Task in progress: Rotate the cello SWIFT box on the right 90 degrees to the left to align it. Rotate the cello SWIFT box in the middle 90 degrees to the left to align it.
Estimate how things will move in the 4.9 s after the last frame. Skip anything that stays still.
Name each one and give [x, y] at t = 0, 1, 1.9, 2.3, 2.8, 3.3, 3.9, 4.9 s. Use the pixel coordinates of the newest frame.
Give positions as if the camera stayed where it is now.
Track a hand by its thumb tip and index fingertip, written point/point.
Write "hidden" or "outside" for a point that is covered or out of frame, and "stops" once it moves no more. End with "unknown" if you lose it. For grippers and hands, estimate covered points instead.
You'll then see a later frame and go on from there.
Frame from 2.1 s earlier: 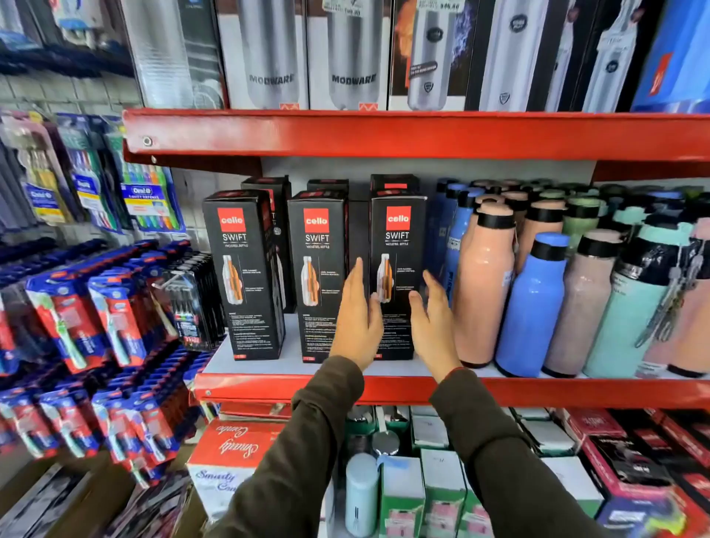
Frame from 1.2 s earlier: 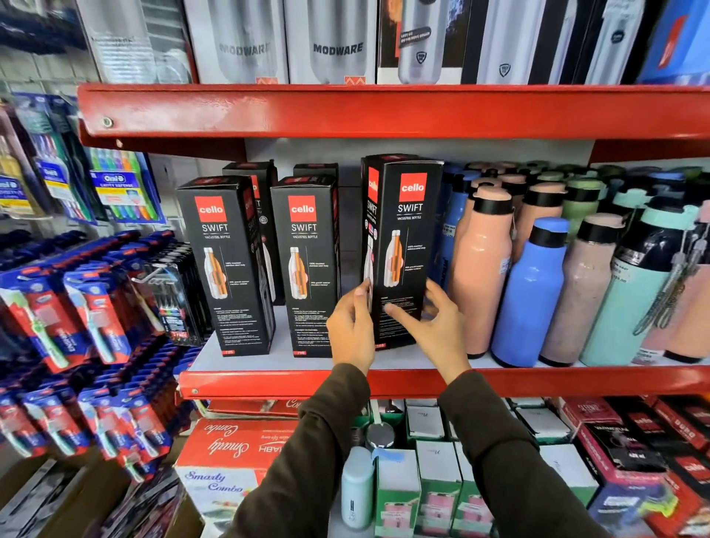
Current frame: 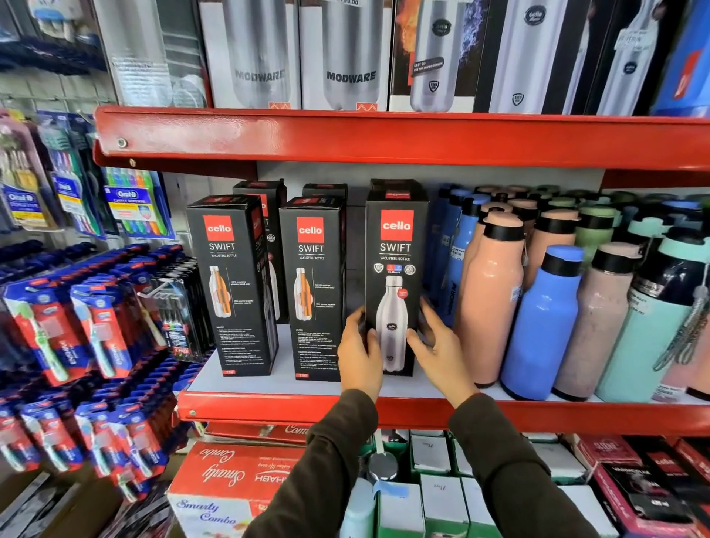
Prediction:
black cello SWIFT bottle box: [315, 291] [315, 291] [322, 284] [322, 274] [316, 273] [303, 284] [314, 282] [311, 282]
left hand: [369, 331]/[361, 309] [378, 338]/[368, 314] [296, 333]/[292, 309] [294, 324]/[292, 301] [272, 323]/[288, 307] [280, 333]/[277, 308] [287, 335]/[285, 308] [208, 329]/[194, 304]
right hand: [409, 334]/[418, 295] [415, 337]/[421, 322] [342, 327]/[344, 312] [332, 327]/[341, 307] [293, 336]/[333, 305] [315, 335]/[338, 292] [326, 334]/[338, 295] [251, 334]/[261, 305]

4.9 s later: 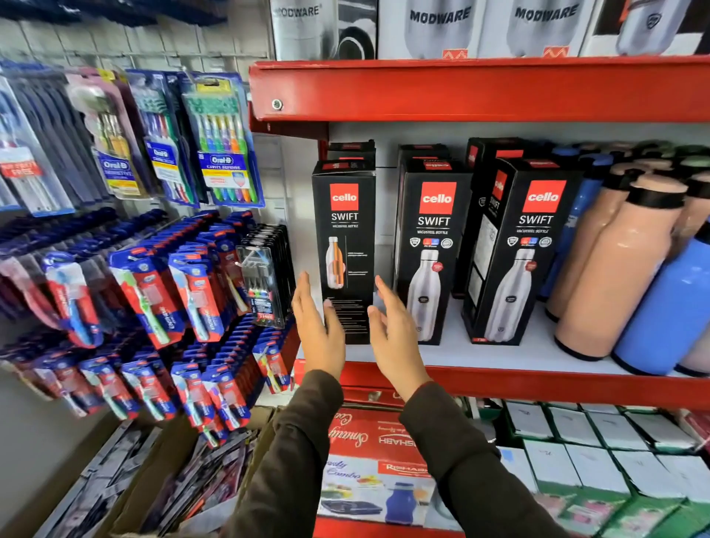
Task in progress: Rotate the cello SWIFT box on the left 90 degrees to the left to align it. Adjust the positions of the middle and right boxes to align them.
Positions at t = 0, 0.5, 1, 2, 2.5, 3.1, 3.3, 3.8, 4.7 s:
black cello SWIFT bottle box: [346, 253] [346, 253] [349, 239] [341, 252] [347, 252] [343, 265] stops
left hand: [327, 300]/[309, 275] [323, 303]/[320, 283] [308, 293]/[323, 280] [319, 297]/[316, 279] [323, 299]/[318, 281] [317, 321]/[312, 300] [316, 324]/[312, 301] [336, 318]/[336, 293] [405, 304]/[398, 287]
right hand: [372, 306]/[377, 277] [361, 306]/[371, 279] [326, 303]/[364, 264] [359, 306]/[372, 263] [364, 305]/[371, 283] [364, 320]/[370, 301] [363, 324]/[367, 303] [430, 306]/[436, 283] [446, 307]/[453, 290]

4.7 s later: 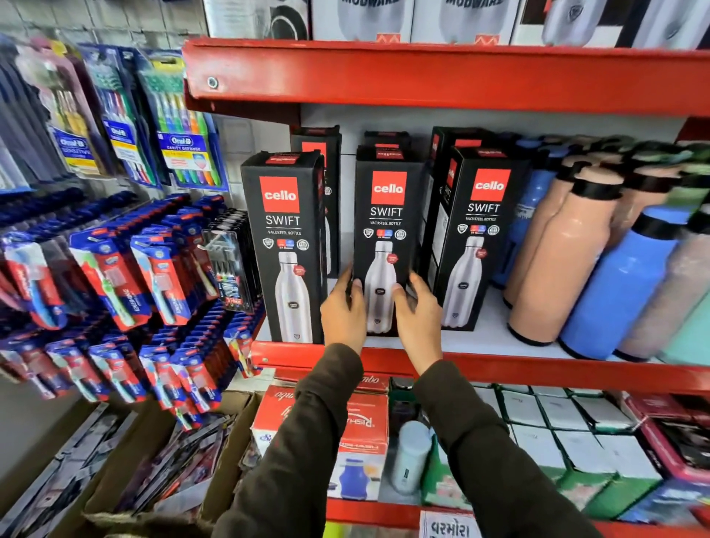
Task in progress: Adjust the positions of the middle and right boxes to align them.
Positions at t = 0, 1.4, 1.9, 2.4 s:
left hand: [357, 281]/[352, 265] [452, 272]/[432, 248] [448, 276]/[435, 271] [455, 296]/[442, 288]
right hand: [396, 285]/[406, 270] [486, 274]/[498, 256] [487, 282]/[490, 272] [501, 302]/[499, 287]

